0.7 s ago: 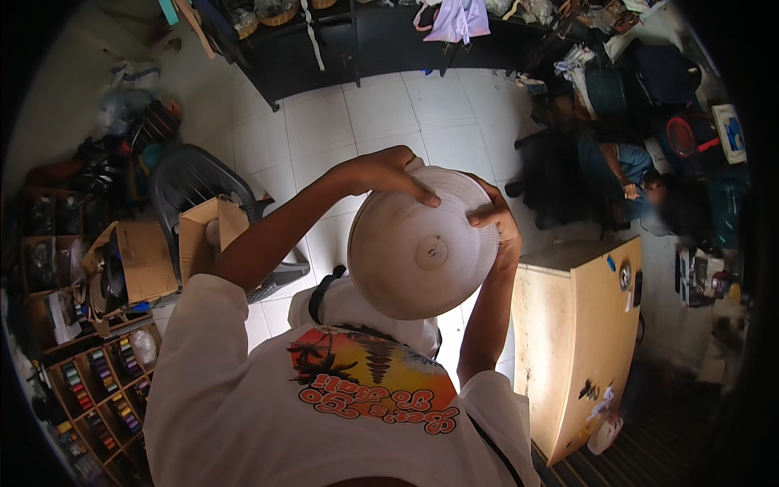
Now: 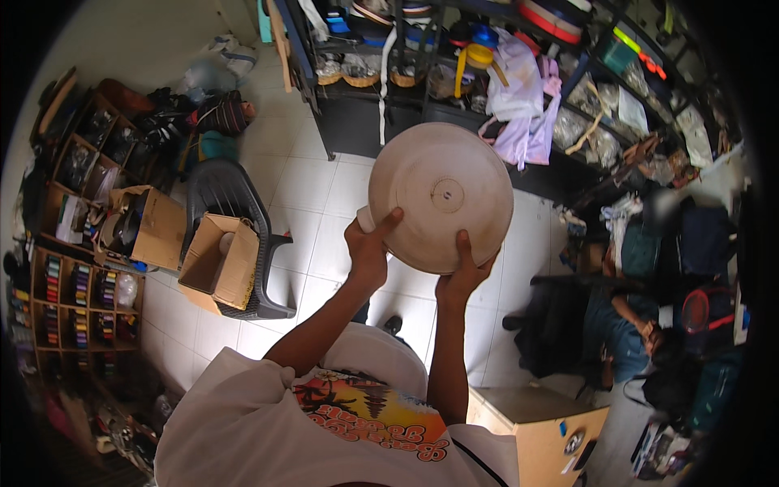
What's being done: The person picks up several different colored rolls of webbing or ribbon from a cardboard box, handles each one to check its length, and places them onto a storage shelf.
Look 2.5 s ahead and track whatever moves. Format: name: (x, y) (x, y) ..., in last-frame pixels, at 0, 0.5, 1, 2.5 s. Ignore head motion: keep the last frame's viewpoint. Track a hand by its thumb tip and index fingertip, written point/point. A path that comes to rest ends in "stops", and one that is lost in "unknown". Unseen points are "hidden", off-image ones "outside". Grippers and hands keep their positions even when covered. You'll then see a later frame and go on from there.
large white webbing roll: (443, 196) (406, 187) (370, 104) (364, 14)
left hand: (398, 210)/(388, 202) (373, 138)/(372, 142) (317, 93)/(323, 98) (291, 32)/(313, 26)
right hand: (462, 233)/(492, 222) (447, 186)/(454, 156) (423, 117)/(429, 113) (422, 49)/(439, 51)

